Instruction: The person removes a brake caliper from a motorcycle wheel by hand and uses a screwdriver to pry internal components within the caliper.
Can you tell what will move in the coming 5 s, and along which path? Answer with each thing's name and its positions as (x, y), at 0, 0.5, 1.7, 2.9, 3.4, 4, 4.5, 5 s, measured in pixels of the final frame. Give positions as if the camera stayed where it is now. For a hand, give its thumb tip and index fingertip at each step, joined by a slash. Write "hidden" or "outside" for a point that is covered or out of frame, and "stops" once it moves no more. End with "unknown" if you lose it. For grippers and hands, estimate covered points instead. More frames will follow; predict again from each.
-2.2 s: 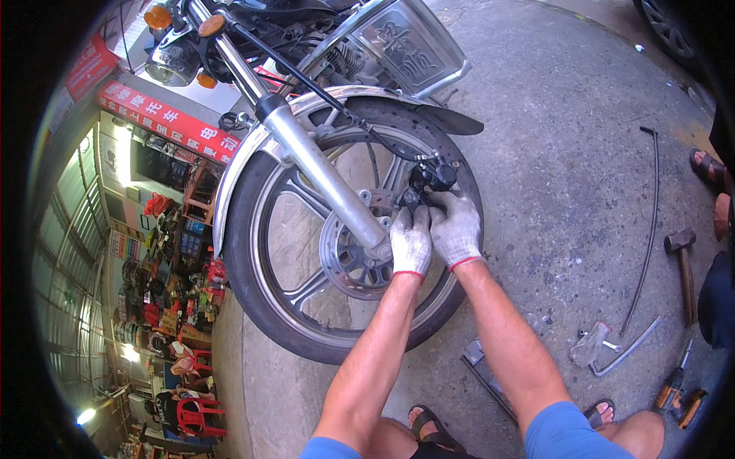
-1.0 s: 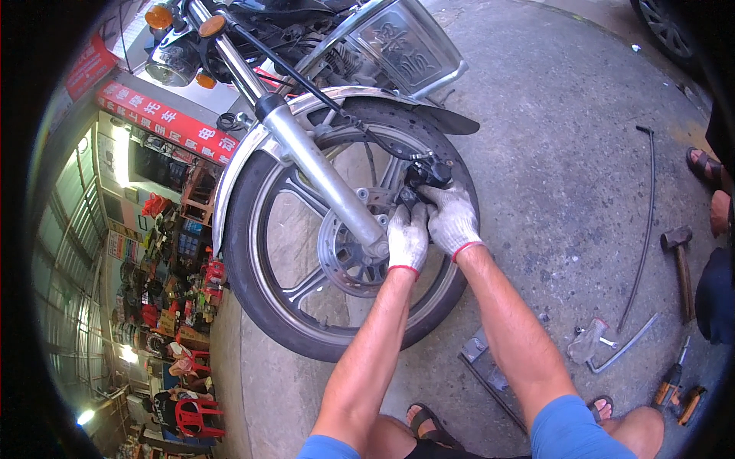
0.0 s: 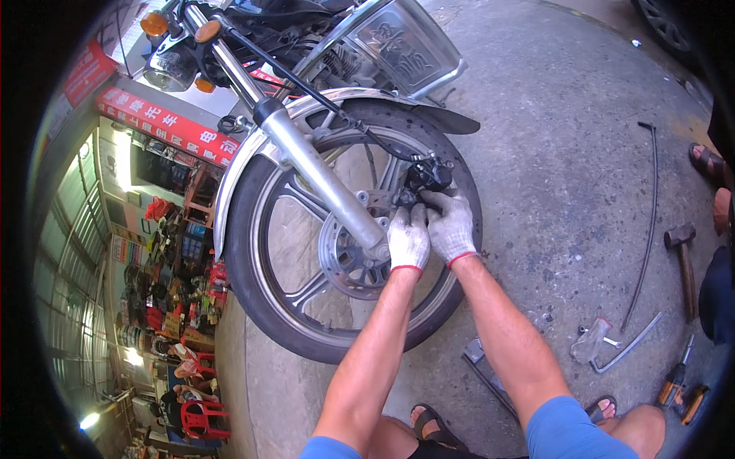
black brake caliper: (423, 182) (422, 183) (420, 181) (429, 194) (425, 203) (433, 199) (428, 198) (426, 195)
left hand: (418, 206)/(416, 211) (419, 205)/(417, 211) (418, 206)/(419, 205) (422, 218)/(427, 211) (423, 229)/(429, 221) (438, 222)/(436, 220) (429, 225)/(427, 218) (428, 222)/(428, 216)
right hand: (431, 209)/(426, 192) (430, 208)/(427, 194) (435, 215)/(436, 205) (452, 212)/(447, 202) (451, 220)/(432, 206) (456, 214)/(442, 200) (449, 215)/(433, 204) (448, 213)/(436, 202)

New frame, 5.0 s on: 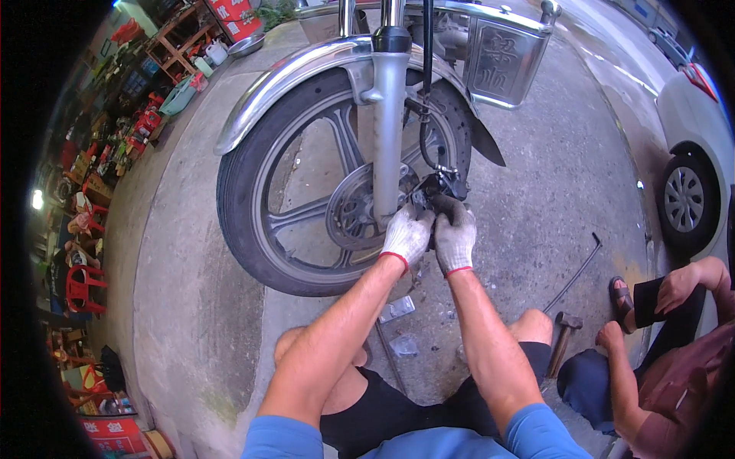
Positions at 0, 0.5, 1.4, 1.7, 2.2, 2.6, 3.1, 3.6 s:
left hand: (429, 213)/(426, 204) (430, 209)/(434, 211) (426, 208)/(431, 210) (427, 208)/(432, 210) (431, 216)/(434, 213) (432, 215)/(436, 215) (434, 215)/(438, 215) (425, 212)/(431, 217)
right hand: (446, 215)/(441, 199) (441, 222)/(446, 201) (445, 230)/(447, 208) (439, 232)/(443, 209) (439, 227)/(451, 209) (443, 229)/(452, 216) (444, 229)/(453, 216) (436, 231)/(448, 216)

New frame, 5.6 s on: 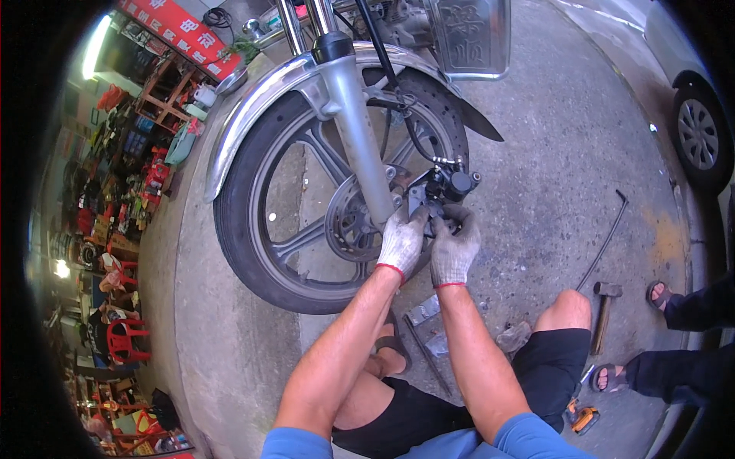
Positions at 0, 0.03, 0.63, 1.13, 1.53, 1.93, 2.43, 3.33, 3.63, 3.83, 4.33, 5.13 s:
left hand: (425, 209)/(425, 207) (425, 209)/(426, 207) (425, 210)/(422, 206) (423, 210)/(421, 204) (423, 210)/(423, 205) (423, 209)/(418, 208) (424, 209)/(422, 203) (428, 210)/(425, 207) (432, 210)/(429, 203) (431, 211)/(429, 203) (433, 206)/(420, 205) (402, 175)/(439, 185)
right hand: (438, 220)/(446, 211) (438, 220)/(446, 211) (443, 221)/(446, 209) (455, 224)/(451, 204) (454, 226)/(446, 205) (451, 217)/(445, 203) (450, 215)/(445, 204) (457, 220)/(453, 207) (456, 211)/(461, 204) (450, 205)/(450, 202) (455, 203)/(451, 195) (469, 208)/(461, 215)

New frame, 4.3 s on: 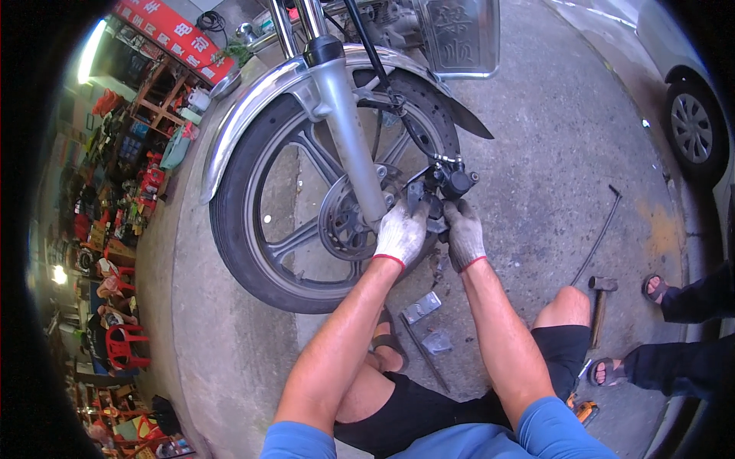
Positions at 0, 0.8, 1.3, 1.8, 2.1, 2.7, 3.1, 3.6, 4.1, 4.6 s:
black brake caliper: (439, 188) (444, 196) (450, 196) (454, 193) (462, 185) (463, 181) (450, 188) (449, 184) (451, 183) (458, 181)
left hand: (425, 204)/(413, 204) (394, 174)/(431, 183) (404, 174)/(449, 169) (406, 174)/(452, 166) (414, 174)/(453, 161) (431, 181)/(456, 166) (415, 184)/(455, 169) (419, 185)/(450, 170) (417, 182)/(455, 171) (426, 177)/(454, 163)
right hand: (447, 201)/(443, 193) (460, 205)/(453, 212) (470, 208)/(463, 210) (481, 201)/(465, 207) (490, 194)/(476, 202) (503, 190)/(476, 197) (473, 230)/(480, 210) (470, 224)/(475, 214) (477, 221)/(480, 211) (488, 213)/(491, 204)

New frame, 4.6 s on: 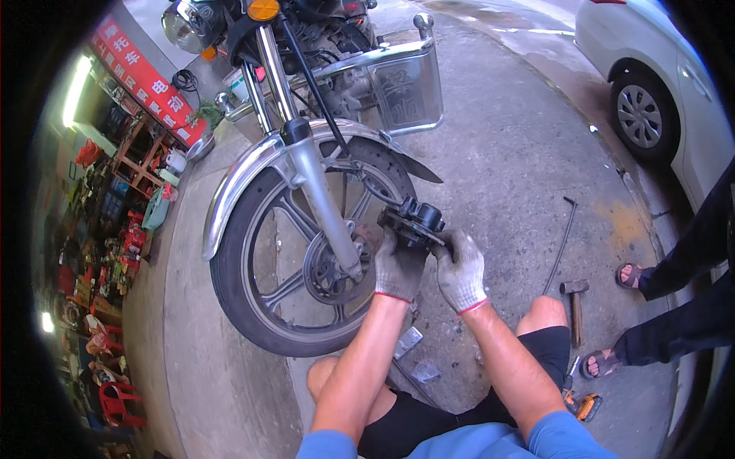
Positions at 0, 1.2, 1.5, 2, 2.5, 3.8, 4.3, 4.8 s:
left hand: (387, 225)/(409, 209) (396, 216)/(414, 203) (398, 215)/(414, 201) (386, 218)/(412, 202) (375, 219)/(408, 205) (404, 227)/(408, 215) (398, 222)/(412, 212) (396, 223)/(414, 210)
right hand: (442, 246)/(443, 238) (425, 234)/(434, 212) (435, 235)/(439, 213) (447, 247)/(448, 232) (438, 252)/(439, 243) (417, 226)/(414, 218) (416, 225)/(414, 215) (418, 234)/(412, 217)

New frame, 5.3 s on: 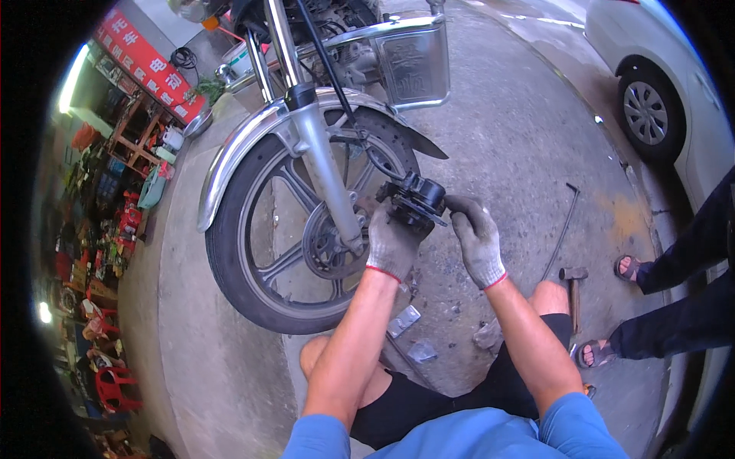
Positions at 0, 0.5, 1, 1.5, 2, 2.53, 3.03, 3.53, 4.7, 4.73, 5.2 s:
black brake caliper: (415, 201) (412, 200) (403, 201) (411, 199) (405, 195) (399, 194) (391, 190) (404, 199) (418, 193) stops
yellow-handled screwdriver: hidden hidden hidden hidden hidden hidden hidden hidden (592, 320) (587, 312) (505, 292)
left hand: (392, 196)/(413, 184) (383, 199)/(412, 182) (373, 207)/(409, 187) (382, 199)/(410, 187) (372, 191)/(403, 181) (378, 195)/(395, 171) (384, 197)/(392, 183) (370, 193)/(402, 179) (387, 191)/(411, 178) (388, 191)/(411, 178) (402, 200)/(415, 180)
right hand: (456, 219)/(451, 202) (446, 222)/(449, 200) (437, 225)/(443, 196) (464, 235)/(464, 217) (498, 294)/(499, 290) (593, 292)/(591, 287) (492, 424)/(492, 422) (483, 411)/(486, 406) (597, 323)/(584, 300) (588, 323)/(577, 300) (512, 291)/(491, 286)

